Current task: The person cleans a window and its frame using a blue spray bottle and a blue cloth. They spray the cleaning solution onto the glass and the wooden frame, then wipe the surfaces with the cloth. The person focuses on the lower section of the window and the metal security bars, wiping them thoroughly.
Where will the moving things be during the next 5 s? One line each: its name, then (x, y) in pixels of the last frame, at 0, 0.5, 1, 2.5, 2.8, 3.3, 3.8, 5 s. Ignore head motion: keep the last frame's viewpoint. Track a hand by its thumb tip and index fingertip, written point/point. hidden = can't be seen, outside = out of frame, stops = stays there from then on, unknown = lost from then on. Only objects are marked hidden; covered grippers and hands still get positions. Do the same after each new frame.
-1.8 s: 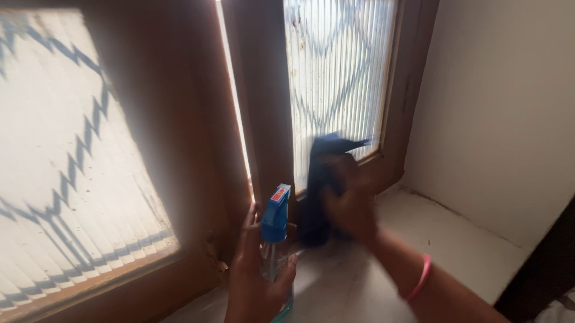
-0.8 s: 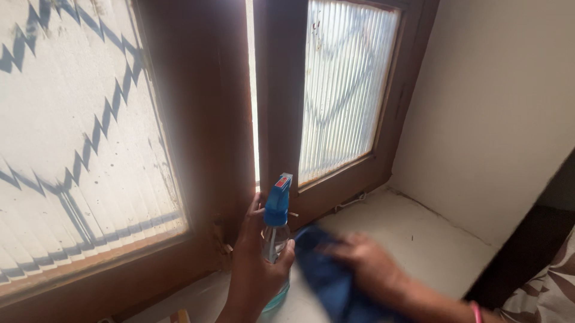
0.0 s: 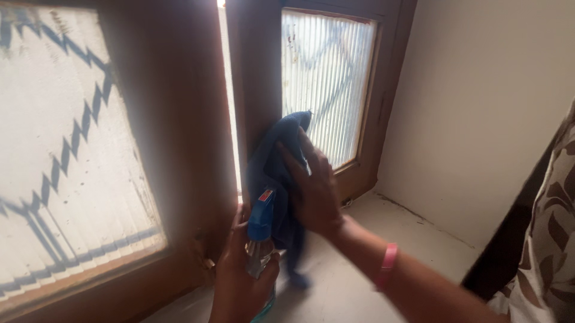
blue cloth: (279, 179) (351, 149) (340, 118) (354, 5) (324, 106) (297, 129) hidden (330, 246)
wooden window shutter with ribbed glass: (325, 90) (325, 90) (320, 95) (331, 123) (333, 113) (334, 106) (337, 103) (343, 104)
left hand: (276, 257)/(251, 212) (281, 253)/(261, 223) (280, 257)/(267, 228) (278, 258)/(264, 232) (281, 260)/(262, 232) (279, 256)/(261, 238) (277, 255)/(257, 231) (282, 257)/(262, 233)
right hand: (297, 178)/(286, 143) (360, 129)/(372, 94) (350, 94)/(358, 65) (256, 9)/outside (267, 96)/(227, 55) (284, 154)/(245, 132) unknown

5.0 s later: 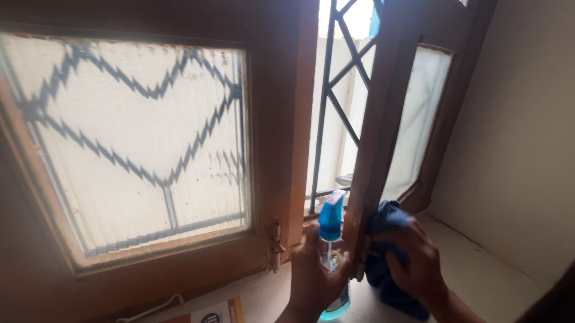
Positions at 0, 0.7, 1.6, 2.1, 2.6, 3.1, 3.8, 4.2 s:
blue cloth: (388, 251) (480, 212) (424, 218) (444, 228) (441, 223) (418, 238) (434, 165) (418, 109)
blue spray bottle: (332, 254) (333, 261) (331, 265) (343, 252) stops
left hand: (346, 252)/(329, 230) (351, 257)/(336, 238) (356, 251)/(320, 212) (411, 162)/(409, 148) (436, 157)/(440, 154) (413, 174)/(411, 168) (393, 179)/(370, 152) (357, 211)/(339, 187)
right hand: (391, 247)/(382, 234) (410, 192)/(406, 202) (409, 211)/(422, 193) (443, 181)/(461, 156) (431, 192)/(432, 187) (431, 225)/(437, 235) (443, 149)/(468, 109) (408, 142)/(414, 106)

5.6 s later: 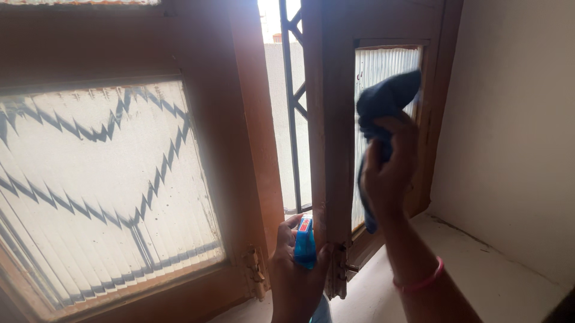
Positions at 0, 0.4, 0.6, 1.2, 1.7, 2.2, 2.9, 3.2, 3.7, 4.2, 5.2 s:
blue cloth: (382, 117) (407, 177) (404, 132) (408, 121) (414, 116) (377, 219) (383, 221) (407, 196) (416, 115) (398, 185) (372, 138)
right hand: (376, 141)/(382, 122) (410, 170)/(421, 156) (390, 149)/(407, 129) (406, 105)/(422, 77) (417, 109)/(428, 86) (374, 230)/(378, 208) (387, 227)/(385, 215) (415, 194)/(410, 178) (425, 106)/(432, 80) (399, 168)/(414, 142) (377, 170)/(372, 140)

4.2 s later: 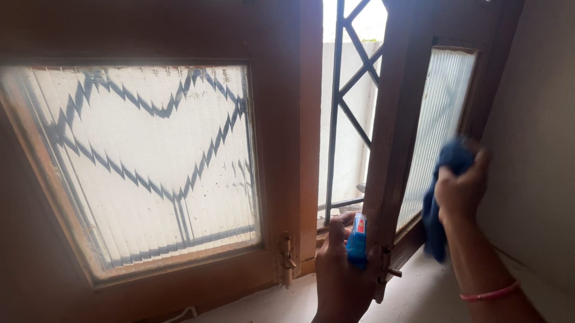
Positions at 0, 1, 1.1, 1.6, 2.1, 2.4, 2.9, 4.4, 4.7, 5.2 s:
blue cloth: (442, 188) (427, 136) (442, 138) (436, 129) (472, 144) (450, 122) (448, 115) (395, 68) (377, 185) (388, 118)
wooden window shutter with ribbed glass: (437, 135) (431, 133) (430, 136) (439, 133) (442, 131) (445, 130) (446, 131) (430, 160) (442, 117) (439, 125)
left hand: (374, 246)/(353, 215) (372, 243)/(350, 214) (372, 243)/(350, 214) (377, 243)/(354, 215) (377, 244)/(351, 214) (377, 242)/(354, 212) (386, 245)/(358, 216) (398, 256)/(372, 234) (390, 255)/(370, 230) (383, 252)/(366, 232)
right hand: (445, 171)/(465, 146) (427, 170)/(428, 138) (434, 165)/(437, 134) (426, 165)/(430, 138) (446, 161)/(464, 132) (436, 159)/(441, 131) (440, 156)/(454, 127) (433, 109)/(397, 103) (385, 213)/(371, 209) (403, 153)/(381, 152)

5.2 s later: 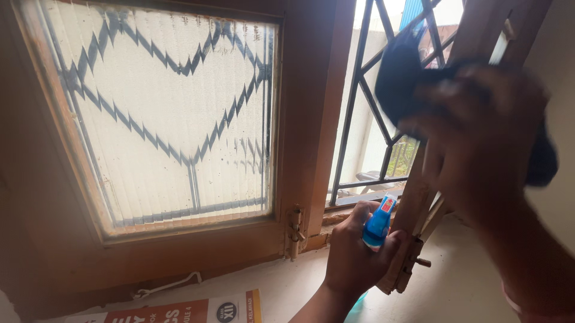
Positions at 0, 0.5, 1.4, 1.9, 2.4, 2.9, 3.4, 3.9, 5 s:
blue cloth: (427, 94) (450, 64) (451, 174) (335, 246) (330, 271) (280, 293) (316, 286) (394, 190) (269, 220)
blue spray bottle: (369, 251) (363, 243) (358, 244) stops
wooden window shutter with ribbed glass: (472, 108) (481, 116) (517, 119) stops
wooden window shutter with ribbed glass: (178, 126) (178, 126) (168, 128) (168, 135) (150, 142) outside outside outside outside
left hand: (400, 231)/(383, 211) (383, 233)/(358, 201) (304, 216)/(300, 216) (307, 243)/(305, 227) outside/(290, 316) outside outside outside (233, 204)/(225, 194)
right hand: (437, 132)/(415, 129) (440, 104)/(422, 104) (412, 194)/(401, 186) (353, 275)/(340, 268) (334, 294)/(351, 260) (294, 306)/(286, 266) (337, 307)/(320, 277) (420, 218)/(408, 188) (267, 209)/(262, 183)

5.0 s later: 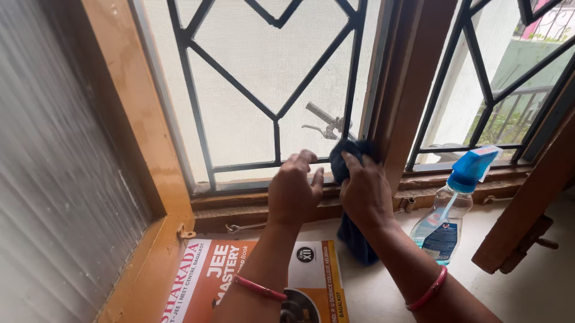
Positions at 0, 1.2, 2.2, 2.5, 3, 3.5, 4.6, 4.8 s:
blue cloth: (350, 188) (351, 218) (336, 203) (334, 203) (342, 211) (361, 97) (344, 201) (341, 199)
left hand: (320, 168)/(312, 158) (301, 166)/(295, 170) (300, 168)/(293, 167) (299, 168)/(292, 164) (297, 166)/(291, 163) (301, 168)/(296, 165) (301, 171)/(296, 167) (294, 168)/(288, 164)
right hand: (349, 178)/(346, 152) (340, 196)/(333, 197) (334, 185)/(327, 172) (338, 179)/(331, 164) (342, 183)/(335, 173) (360, 103)/(359, 52) (343, 181)/(338, 164) (330, 184)/(330, 165)

